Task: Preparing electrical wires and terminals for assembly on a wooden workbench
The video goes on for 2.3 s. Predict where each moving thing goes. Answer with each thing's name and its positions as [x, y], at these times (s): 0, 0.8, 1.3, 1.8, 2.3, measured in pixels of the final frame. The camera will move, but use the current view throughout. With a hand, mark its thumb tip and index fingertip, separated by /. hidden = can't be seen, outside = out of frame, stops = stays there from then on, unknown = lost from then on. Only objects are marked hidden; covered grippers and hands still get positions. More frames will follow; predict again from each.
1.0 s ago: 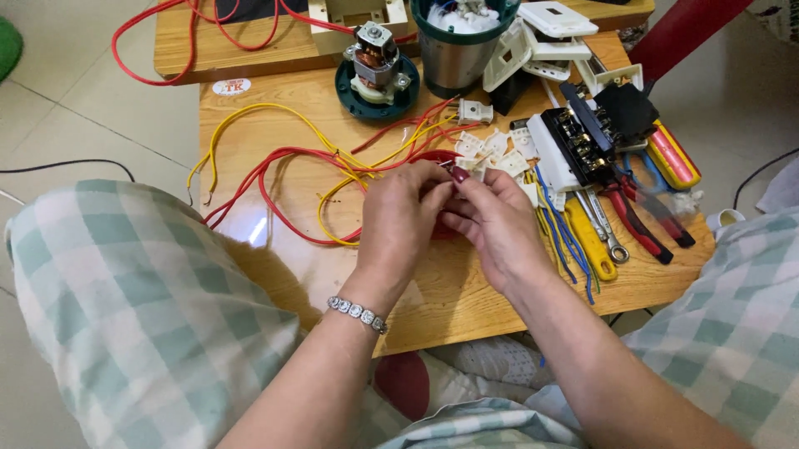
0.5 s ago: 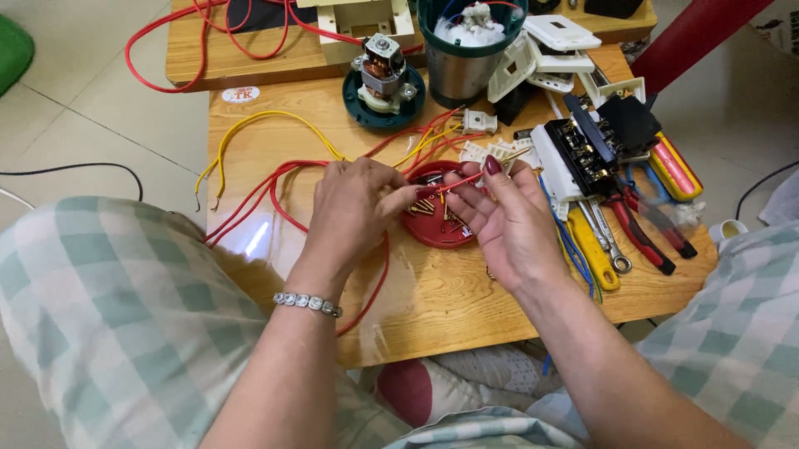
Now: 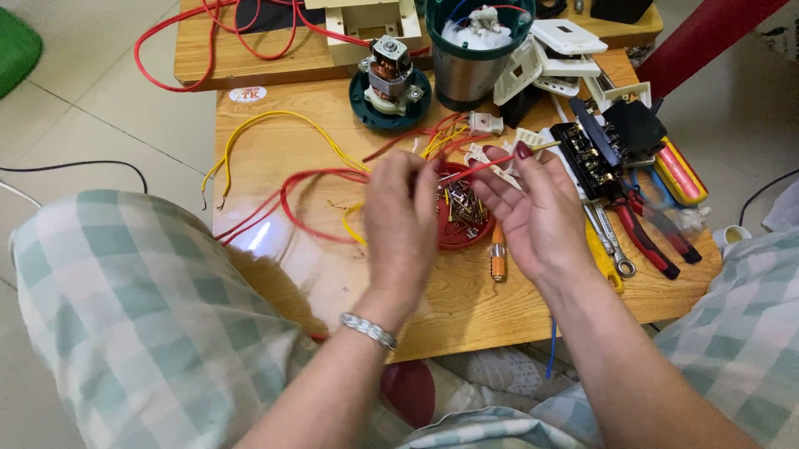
red wire pair with brass terminals: [312, 175] [343, 271] [339, 283] [332, 287] [330, 286]
left hand: [433, 168]/[430, 173] [506, 217]/[510, 210] [441, 168]/[446, 155] [446, 158]/[442, 140] [444, 149]/[450, 141]
right hand: [527, 148]/[525, 152] [541, 151]/[547, 152] [489, 165]/[484, 161] [470, 172]/[456, 169] [465, 177]/[459, 179]

